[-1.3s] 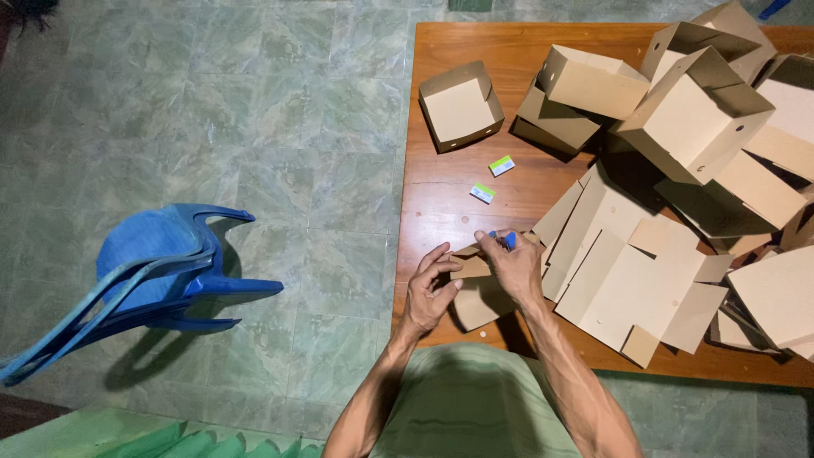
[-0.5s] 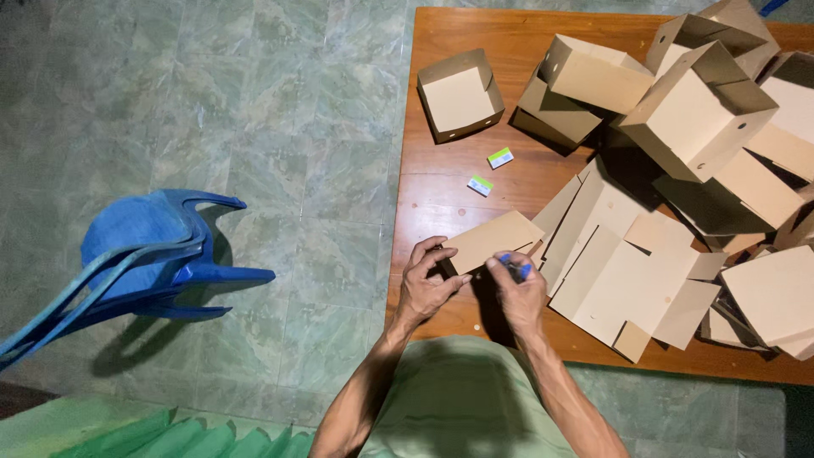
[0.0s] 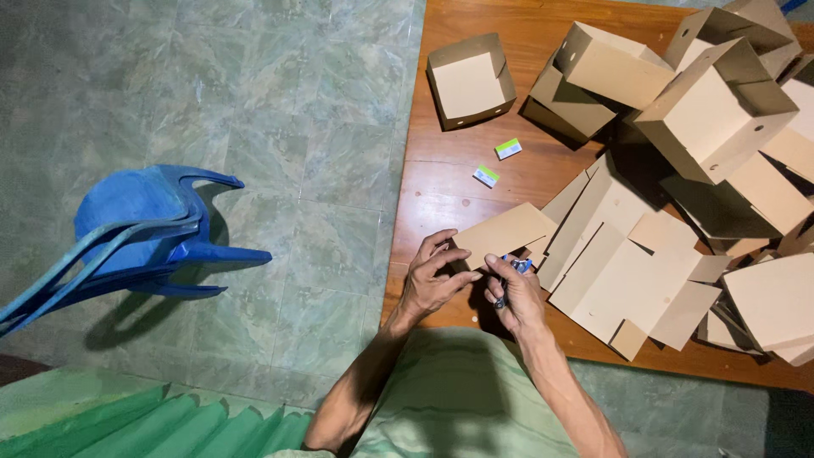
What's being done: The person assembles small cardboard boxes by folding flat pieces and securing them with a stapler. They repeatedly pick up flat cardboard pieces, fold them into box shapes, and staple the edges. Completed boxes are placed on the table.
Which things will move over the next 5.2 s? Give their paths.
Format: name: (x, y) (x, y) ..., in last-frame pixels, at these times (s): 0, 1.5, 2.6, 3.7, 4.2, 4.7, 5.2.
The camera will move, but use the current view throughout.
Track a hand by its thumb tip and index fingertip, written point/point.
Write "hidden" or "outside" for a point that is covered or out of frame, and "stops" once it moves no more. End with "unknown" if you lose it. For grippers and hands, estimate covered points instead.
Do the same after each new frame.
folded brown cardboard box: (502, 238) (498, 238) (495, 237) (449, 304) stops
small blue stapler: (514, 267) (491, 285) (497, 283) (480, 309) (484, 292) (486, 290) (477, 280)
left hand: (475, 280)/(466, 252) (473, 278)/(463, 255) (472, 284)/(457, 257) (444, 270)/(460, 251) (447, 273)/(459, 258) stops
right hand: (492, 260)/(496, 263) (490, 256)/(476, 271) (487, 252)/(483, 263) (457, 323)/(463, 318) (478, 294)/(462, 288) (488, 279)/(464, 273) (467, 285)/(466, 284)

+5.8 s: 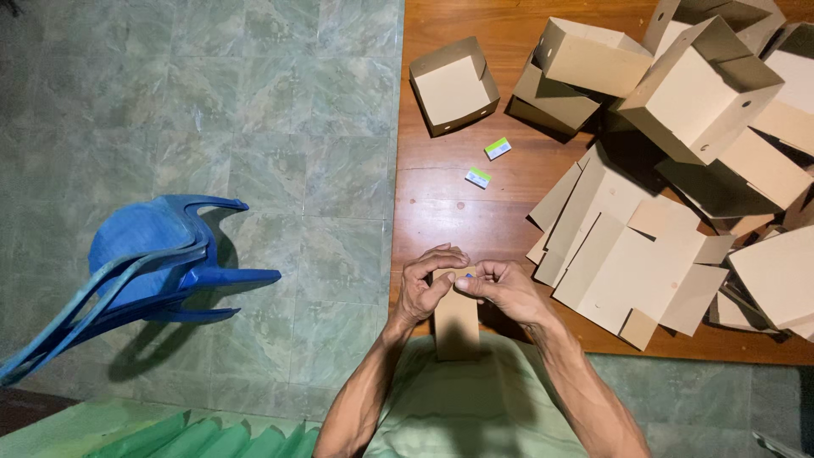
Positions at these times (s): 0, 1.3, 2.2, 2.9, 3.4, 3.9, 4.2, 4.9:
folded brown cardboard box: (457, 312) (475, 187) (450, 97) (468, 75) stops
small blue stapler: (469, 277) (485, 233) (467, 134) (602, 297) (647, 310) (666, 303) (687, 286) (724, 225)
flat die-cut cardboard piece: (640, 271) (640, 271) (640, 271) (640, 271) (640, 271) (647, 272) (659, 278) (645, 267)
left hand: (451, 277)/(463, 265) (426, 240)/(424, 217) (426, 210)/(432, 196) (515, 271)/(517, 267) (599, 268)/(585, 252) (611, 257)/(585, 228) (620, 259)/(607, 257) (605, 267)/(598, 258)
right hand: (459, 281)/(474, 291) (492, 243)/(484, 223) (476, 139)/(469, 119) (584, 287)/(585, 290) (631, 302)/(627, 304) (653, 297)/(649, 295) (676, 273)/(665, 276) (701, 218)/(698, 211)

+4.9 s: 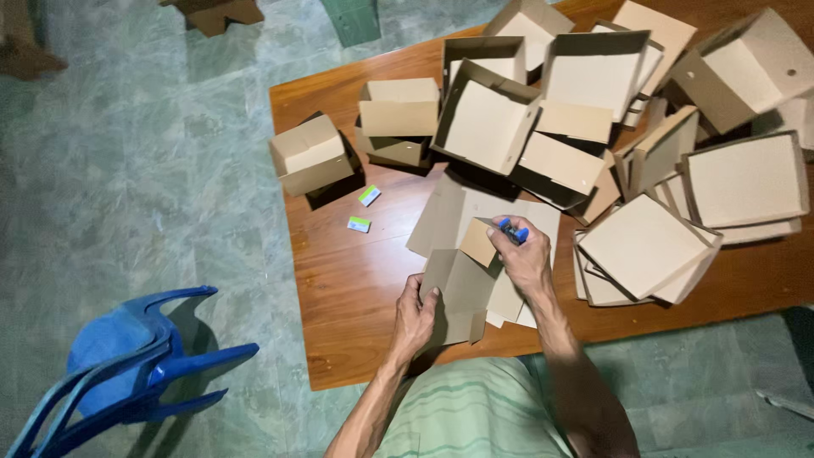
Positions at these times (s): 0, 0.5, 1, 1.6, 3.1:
small blue stapler: (513, 232) (466, 269) (435, 291) (433, 283) (470, 271)
flat die-cut cardboard piece: (460, 282) (452, 290) (450, 287) (455, 267) (382, 307)
left hand: (435, 289)/(433, 283) (410, 292)/(412, 267) (404, 294)/(407, 274) (393, 279)/(401, 276) (322, 297)/(322, 285)
right hand: (491, 232)/(494, 225) (446, 271)/(450, 265) (414, 294)/(418, 288) (416, 285)/(424, 282) (459, 278)/(483, 258)

